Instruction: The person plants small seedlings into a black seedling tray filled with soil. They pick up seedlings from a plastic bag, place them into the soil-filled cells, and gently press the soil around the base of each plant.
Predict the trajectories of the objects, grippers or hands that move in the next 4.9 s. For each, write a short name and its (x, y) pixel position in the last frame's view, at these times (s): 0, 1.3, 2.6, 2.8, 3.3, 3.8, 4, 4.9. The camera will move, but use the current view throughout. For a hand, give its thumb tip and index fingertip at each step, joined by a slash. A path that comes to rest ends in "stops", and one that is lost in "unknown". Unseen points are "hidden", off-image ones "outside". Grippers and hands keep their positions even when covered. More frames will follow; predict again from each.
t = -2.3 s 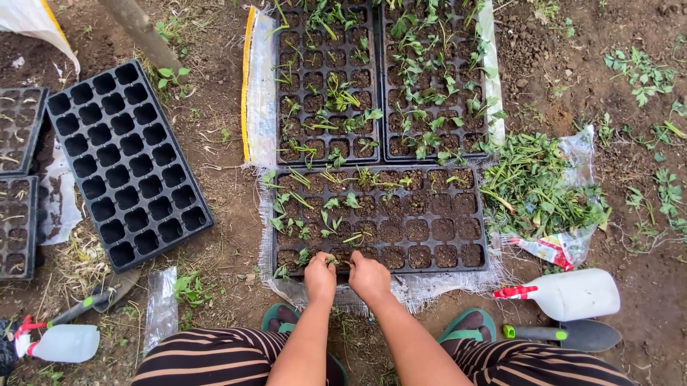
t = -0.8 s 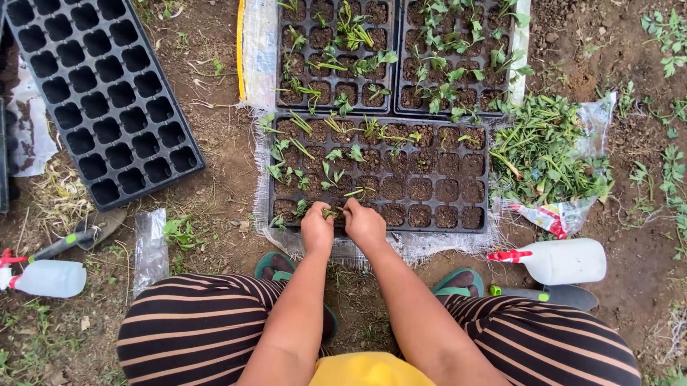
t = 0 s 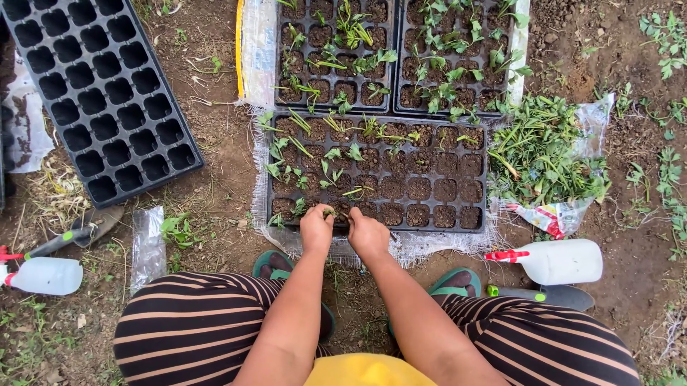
thin wooden stick: (345, 214) (348, 209) (348, 213) (351, 214) (381, 194) (482, 156) (568, 159) (528, 136)
left hand: (330, 215)/(330, 212) (329, 218)/(331, 213) (328, 217)/(332, 211) (328, 215)/(329, 209) (338, 222)/(331, 196) (455, 224)/(458, 183) (453, 223)/(450, 193) (474, 206)/(474, 187)
right hand: (350, 221)/(353, 222) (351, 212)/(352, 213) (355, 214)/(356, 216) (361, 214)/(360, 219) (393, 202)/(387, 199) (496, 161)/(490, 152) (577, 168)/(570, 163) (532, 156)/(524, 132)

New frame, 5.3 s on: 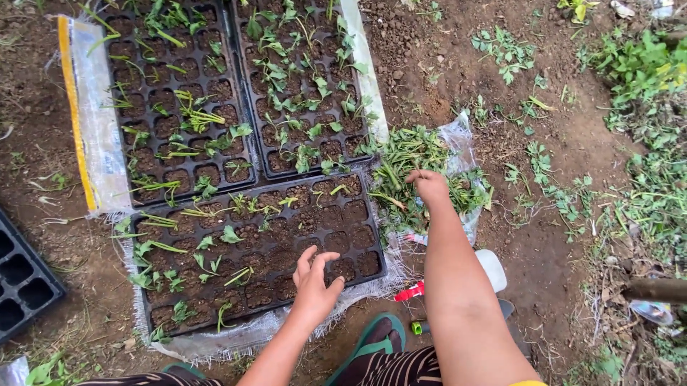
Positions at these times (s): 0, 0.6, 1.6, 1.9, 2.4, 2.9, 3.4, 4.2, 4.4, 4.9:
thin wooden stick: (414, 168) (442, 151) (442, 134) (387, 187) (277, 293) (302, 276) (294, 267) (265, 301) (266, 294) (261, 296)
yellow-green stalk seedling: hidden hidden (417, 138) (334, 172) (237, 298) (221, 307) (231, 290) (238, 311) (240, 312) (244, 305)
left hand: (341, 280)/(340, 260) (341, 280)/(341, 258) (330, 286)/(330, 266) (307, 283)/(307, 263) (254, 294)/(259, 286) (227, 309)/(230, 300) (232, 294)/(230, 289) (239, 312)/(237, 308) (240, 312)/(239, 308) (244, 305)/(245, 300)
right hand: (417, 180)/(404, 180) (439, 168)/(432, 153) (430, 141)/(430, 141) (350, 174)/(352, 173) (264, 311)/(255, 299) (312, 289)/(304, 280) (304, 279)/(298, 269) (271, 307)/(276, 302) (274, 302)/(277, 299) (270, 299)/(272, 297)

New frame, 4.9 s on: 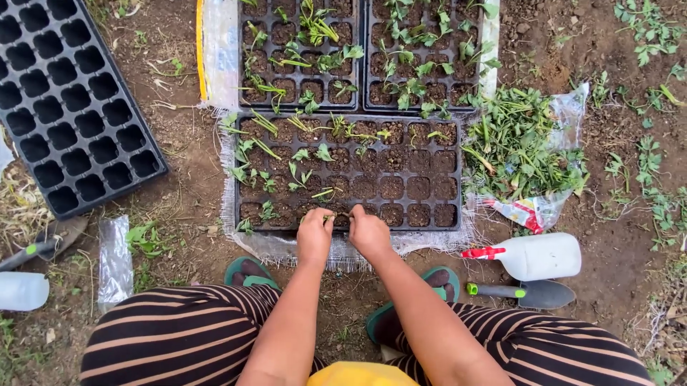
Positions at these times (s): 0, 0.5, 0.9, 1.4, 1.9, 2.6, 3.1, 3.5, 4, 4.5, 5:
thin wooden stick: (345, 214) (344, 214) (368, 209) (495, 174) (531, 154) (458, 167) (395, 179) (378, 191) (375, 188) stops
thin-stemmed seedling: hidden hidden hidden hidden hidden (413, 176) (359, 178) (358, 178) (366, 180) (365, 183) (371, 183)
left hand: (328, 218)/(328, 214) (333, 216)/(332, 212) (339, 222)/(326, 203) (362, 198)/(356, 188) (364, 192)/(365, 185) (394, 187)/(405, 195) (363, 185)/(357, 181) (357, 182)/(355, 177) (363, 185)/(360, 182) (364, 187)/(359, 185) (367, 188)/(365, 182)
right hand: (353, 218)/(354, 218) (350, 221)/(353, 221) (377, 216)/(375, 210) (491, 180)/(492, 182) (524, 160)/(524, 159) (426, 175)/(425, 168) (400, 190)/(393, 182) (385, 200)/(383, 195) (380, 195)/(378, 193) stops

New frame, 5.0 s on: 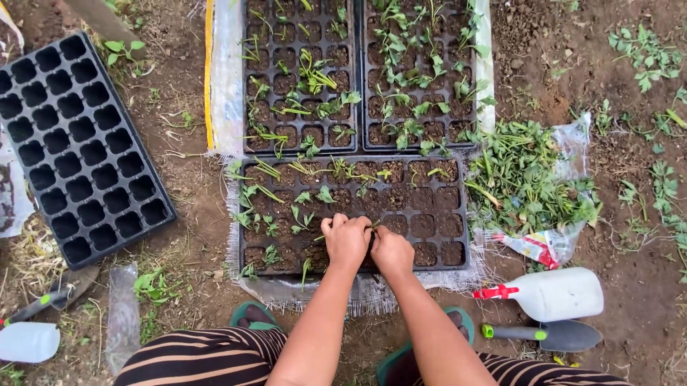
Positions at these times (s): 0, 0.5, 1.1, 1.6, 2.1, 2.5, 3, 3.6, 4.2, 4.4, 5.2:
thin wooden stick: (374, 228) (372, 230) (461, 203) (521, 193) hidden hidden hidden hidden (481, 201) (494, 199) (436, 241)
leafy green seedling: hidden hidden hidden hidden hidden hidden hidden (484, 181) (484, 179) (485, 176) (385, 266)
left hand: (369, 230)/(367, 225) (363, 230)/(360, 226) (378, 235)/(364, 214) (384, 222)/(381, 204) (400, 225)/(401, 211) (416, 255)/(423, 248) (417, 256)/(424, 248) (424, 251)/(428, 246) (416, 257)/(424, 255) (417, 260)/(424, 257) (388, 280)/(386, 267)
right hand: (378, 237)/(377, 235) (378, 235)/(377, 234) (469, 216)/(461, 212) (509, 202)/(520, 186) (527, 189)/(534, 184) (554, 208)/(556, 211) (522, 217)/(522, 211) (475, 207)/(481, 196) (479, 203)/(479, 206) (489, 201)/(492, 203) (391, 276)/(390, 278)

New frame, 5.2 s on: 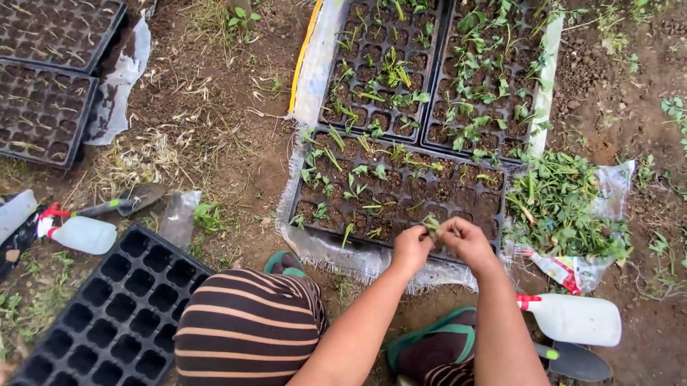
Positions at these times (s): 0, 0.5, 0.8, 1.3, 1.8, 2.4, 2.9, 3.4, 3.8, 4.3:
thin wooden stick: (478, 223) (433, 235) (439, 234) (435, 233) (436, 242) (428, 236) (422, 242) (425, 237) hidden hidden
leafy green seedling: (433, 226) (411, 233) (414, 231) (423, 257) (421, 265) (414, 223) (413, 234) stops
left hand: (432, 239)/(430, 232) (413, 239)/(410, 231) (409, 230)/(410, 221) (415, 258)/(419, 247) (412, 254)/(424, 248) (401, 231)/(407, 221) (398, 230)/(400, 226) (403, 228)/(409, 219) (403, 230)/(408, 225) (400, 230)/(402, 227)
right hand: (438, 233)/(437, 235) (411, 242)/(413, 236) (418, 241)/(418, 235) (420, 244)/(421, 235) (423, 257)/(427, 251) (432, 245)/(430, 239) (421, 249)/(422, 249) stops

